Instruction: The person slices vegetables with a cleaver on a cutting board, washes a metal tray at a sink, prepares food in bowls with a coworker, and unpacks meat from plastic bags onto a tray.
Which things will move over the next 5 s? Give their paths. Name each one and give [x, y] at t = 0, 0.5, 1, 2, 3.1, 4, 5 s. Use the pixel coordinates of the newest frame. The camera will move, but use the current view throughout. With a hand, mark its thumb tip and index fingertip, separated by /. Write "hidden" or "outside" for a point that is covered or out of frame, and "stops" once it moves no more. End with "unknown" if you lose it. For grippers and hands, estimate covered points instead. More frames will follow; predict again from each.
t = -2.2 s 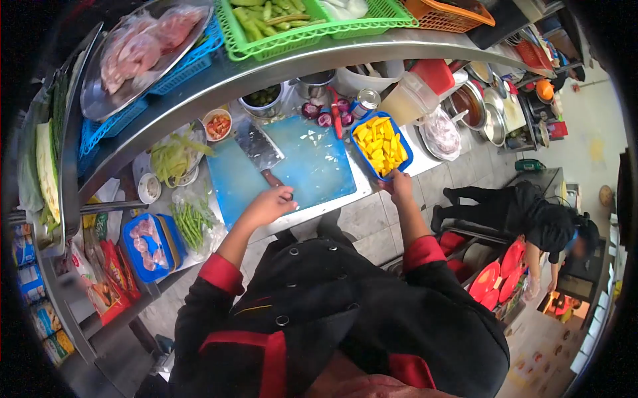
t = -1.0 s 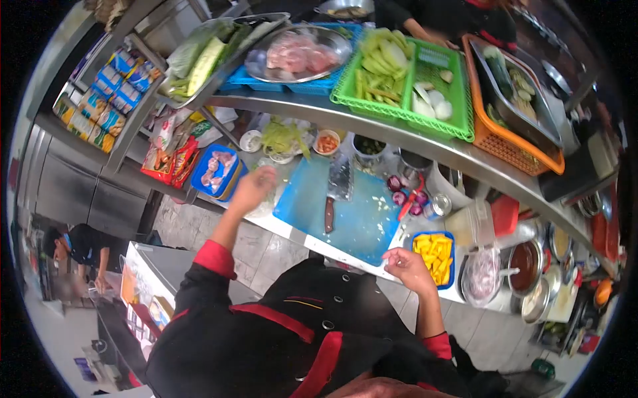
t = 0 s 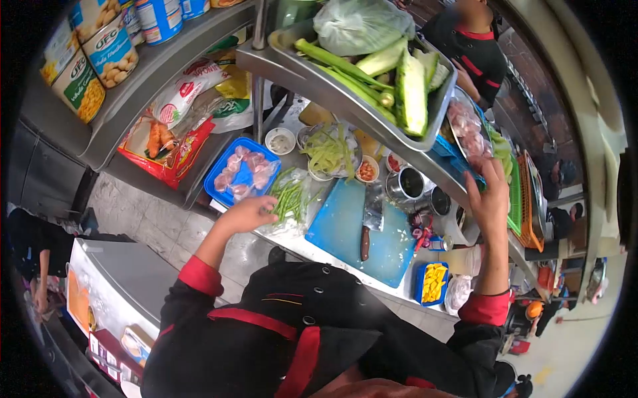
round steel plate of raw meat: [469, 129] [479, 197] [359, 227] [347, 215] stops
large steel tray of green vegetables: [361, 65] [361, 65] [361, 65] [393, 64] [474, 153] stops
left hand: [275, 216]/[274, 200] [298, 216]/[300, 203] [331, 209]/[335, 200] [373, 78]/[377, 77] [457, 197]/[448, 180] [385, 110]/[384, 86] [324, 222]/[317, 227]
right hand: [474, 174]/[476, 161] [483, 249]/[489, 250] [359, 252]/[360, 252] [370, 271]/[370, 267] [407, 289]/[407, 285] [358, 284]/[359, 281] [371, 270]/[372, 262]

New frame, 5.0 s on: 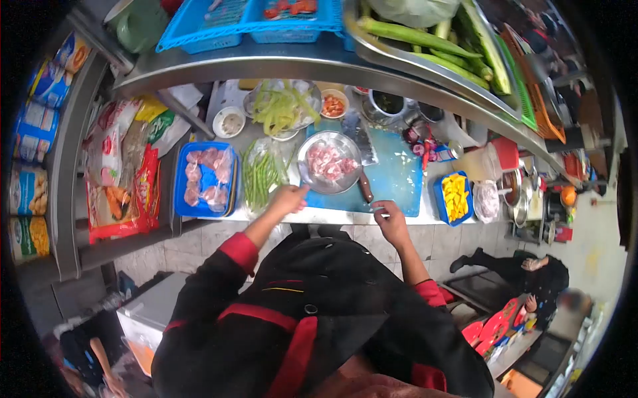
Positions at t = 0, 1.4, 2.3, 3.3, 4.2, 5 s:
round steel plate of raw meat: [330, 162] [298, 186] [327, 171] [315, 175] [250, 204] hidden
left hand: [307, 183]/[304, 189] [266, 206]/[271, 203] [298, 214]/[299, 209] [282, 271]/[280, 266] [162, 318]/[162, 317] [146, 318]/[145, 322]
right hand: [378, 214]/[375, 205] [377, 221]/[376, 214] [357, 210]/[355, 204] [329, 178]/[327, 176] [243, 266]/[234, 264] [131, 268]/[135, 269]

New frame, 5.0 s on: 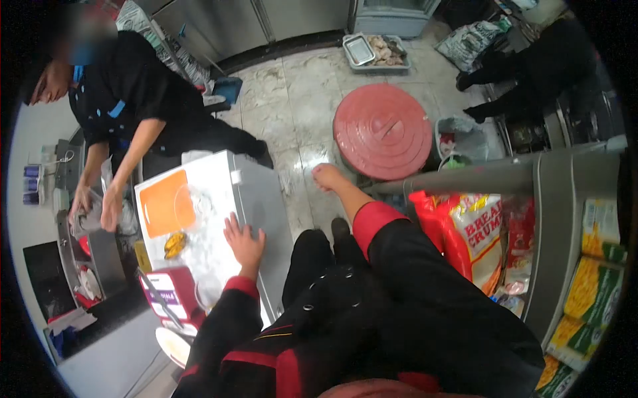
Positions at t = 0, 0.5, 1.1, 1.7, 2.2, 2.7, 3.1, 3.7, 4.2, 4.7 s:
glass refrigerator door: [394, 12] [394, 12] [394, 12] [394, 12] [394, 12] [394, 12] [394, 12] [394, 12] [394, 12] outside
left hand: [260, 230]/[250, 226] [289, 90]/[287, 88] [276, 11]/[275, 14] unknown
right hand: [314, 173]/[315, 180] [326, 85]/[328, 87] [393, 75]/[394, 80] [439, 14]/[439, 16] outside unknown

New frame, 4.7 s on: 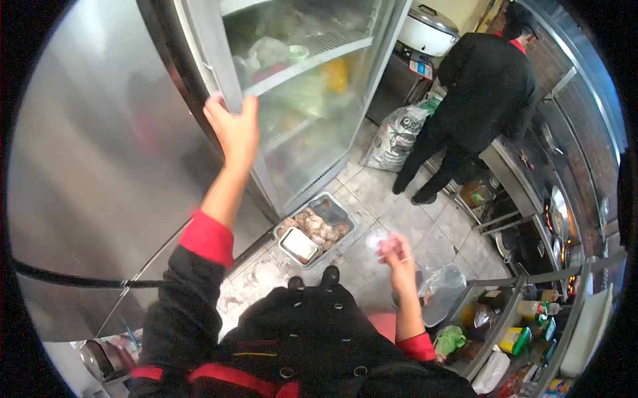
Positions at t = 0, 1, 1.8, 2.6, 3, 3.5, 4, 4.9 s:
glass refrigerator door: [304, 95] [442, 155] [393, 168] [393, 168] [393, 168] [425, 175] [449, 166] [271, 156]
clear plastic bag of red peppers: hidden hidden [275, 150] [251, 158] [296, 158] [291, 228] [272, 252] [328, 309]
left hand: [250, 95]/[221, 92] [313, 202]/[313, 199] [291, 168]/[283, 159] [242, 154]/[239, 146] [286, 153]/[284, 156] [289, 213]/[285, 226] [270, 240]/[266, 250] [300, 238]/[304, 229]
right hand: [386, 246]/[390, 231] [434, 225]/[433, 220] [340, 251]/[343, 248] [340, 252]/[342, 248] [383, 264]/[380, 266] [464, 215]/[460, 207] [412, 234]/[402, 234] [330, 314]/[333, 309]

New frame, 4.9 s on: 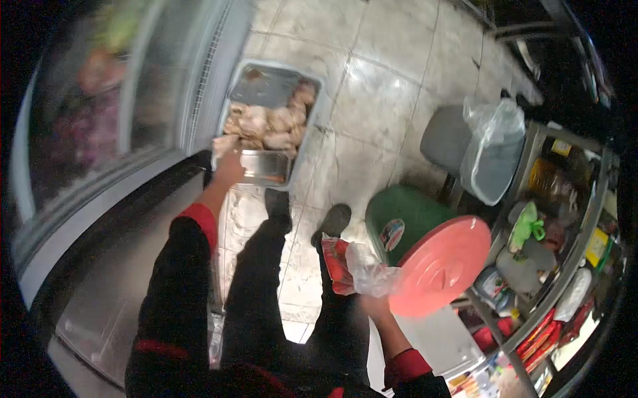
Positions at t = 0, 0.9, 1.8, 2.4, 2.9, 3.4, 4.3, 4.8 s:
clear plastic bag of red peppers: [354, 267] [331, 371] [278, 387] outside outside stops
small rectangular steel tray: [262, 167] [388, 258] [338, 389] [317, 387] outside outside outside outside
left hand: [245, 166]/[242, 146] [400, 268]/[412, 253] outside [328, 397]/[333, 395] outside outside outside outside
right hand: [362, 281]/[363, 268] [327, 383]/[327, 377] [276, 395]/[276, 393] outside outside outside outside outside

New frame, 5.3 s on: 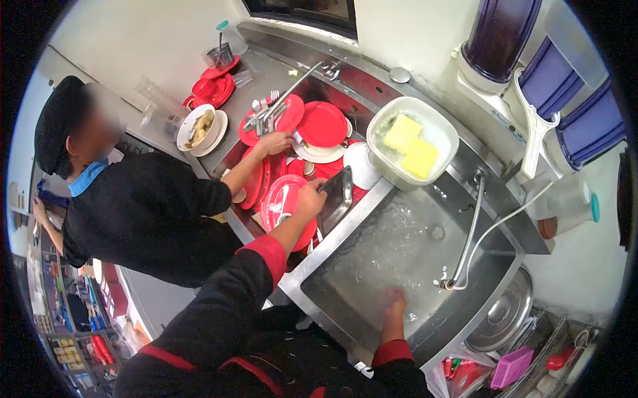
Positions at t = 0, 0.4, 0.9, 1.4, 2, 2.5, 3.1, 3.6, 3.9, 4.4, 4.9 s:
clear plastic bag of red peppers: [141, 339] [141, 339] [141, 339] [141, 339] [141, 339] [141, 339] [141, 339] [141, 340] [126, 345] [123, 381] [122, 376]
small rectangular steel tray: [335, 201] [341, 207] [344, 199] [322, 220] [330, 258] [229, 298] [197, 391] outside outside [146, 385] [134, 373]
left hand: [324, 190]/[327, 181] [335, 194]/[338, 184] [335, 196]/[336, 189] [311, 239]/[313, 227] [205, 326]/[203, 320] [213, 375]/[214, 374] [213, 397]/[217, 393] outside outside [152, 393]/[153, 391] [139, 382]/[139, 378]
right hand: [393, 283]/[390, 279] [386, 260]/[390, 251] [369, 237]/[358, 229] [352, 213]/[345, 214] [328, 232]/[328, 228] [226, 300]/[229, 294] [189, 388]/[187, 391] [138, 343]/[133, 339] [116, 346]/[118, 346] [113, 380]/[115, 380] [118, 379]/[112, 370]

